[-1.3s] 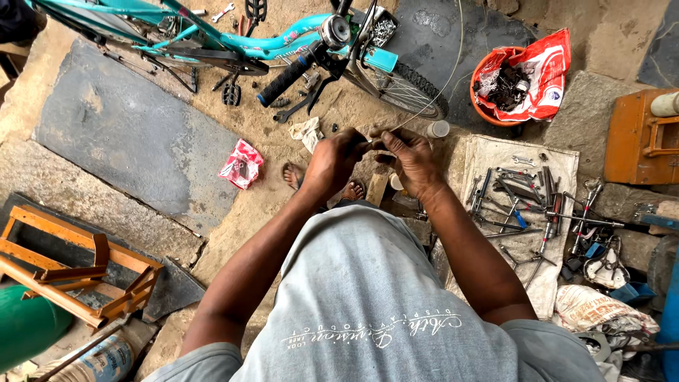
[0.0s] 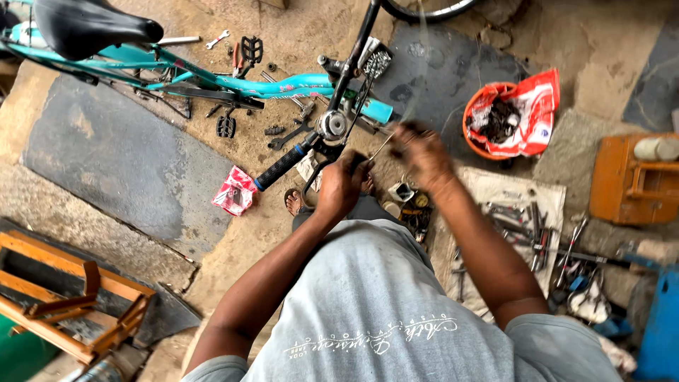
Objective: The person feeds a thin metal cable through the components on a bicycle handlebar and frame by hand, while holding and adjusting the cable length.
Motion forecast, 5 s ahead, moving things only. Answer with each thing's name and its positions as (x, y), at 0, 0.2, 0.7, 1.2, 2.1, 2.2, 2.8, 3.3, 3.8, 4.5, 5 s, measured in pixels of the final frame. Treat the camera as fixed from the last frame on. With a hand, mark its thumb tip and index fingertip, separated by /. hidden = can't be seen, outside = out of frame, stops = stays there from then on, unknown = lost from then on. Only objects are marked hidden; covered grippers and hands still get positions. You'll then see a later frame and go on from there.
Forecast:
thin silver metal cable: (403, 119) (414, 77) (418, 48) (417, 38) hidden hidden hidden hidden hidden hidden hidden
black cable housing: (368, 161) (372, 143) (379, 137) (397, 86) (408, 126) (408, 127) (378, 157) (367, 166) (355, 156) (352, 159) (345, 163)
left hand: (368, 163)/(366, 165) (374, 142)/(372, 144) (380, 137)/(377, 144) (397, 88)/(393, 95) (402, 69)/(386, 65) (405, 104)/(384, 90) (307, 258)/(303, 259) (299, 286)/(291, 285) (295, 290)/(289, 289) (299, 296)/(296, 298) (292, 294)/(288, 295)
right hand: (398, 131)/(398, 131) (404, 117)/(399, 114) (413, 64)/(413, 64) (409, 67)/(407, 69) (416, 83)/(410, 85) (418, 75)/(407, 77) (411, 68)/(403, 72) (446, 6)/outside outside outside (437, 19)/outside

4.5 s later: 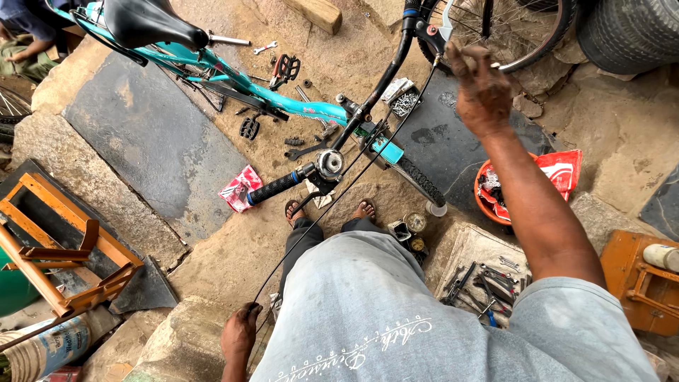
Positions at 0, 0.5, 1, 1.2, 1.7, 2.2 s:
black cable housing: (342, 193) (341, 191) (315, 244) (334, 213) (270, 216) (285, 194)
left hand: (260, 306)/(257, 307) (253, 303)/(250, 302) (254, 292)/(251, 284) (249, 270)/(248, 262) (234, 223)/(235, 220) (154, 209)/(161, 206)
right hand: (469, 72)/(451, 50) (455, 85)/(449, 54) (430, 138)/(440, 118) (362, 210)/(370, 202) (303, 216)/(297, 206) (340, 226)/(346, 214)

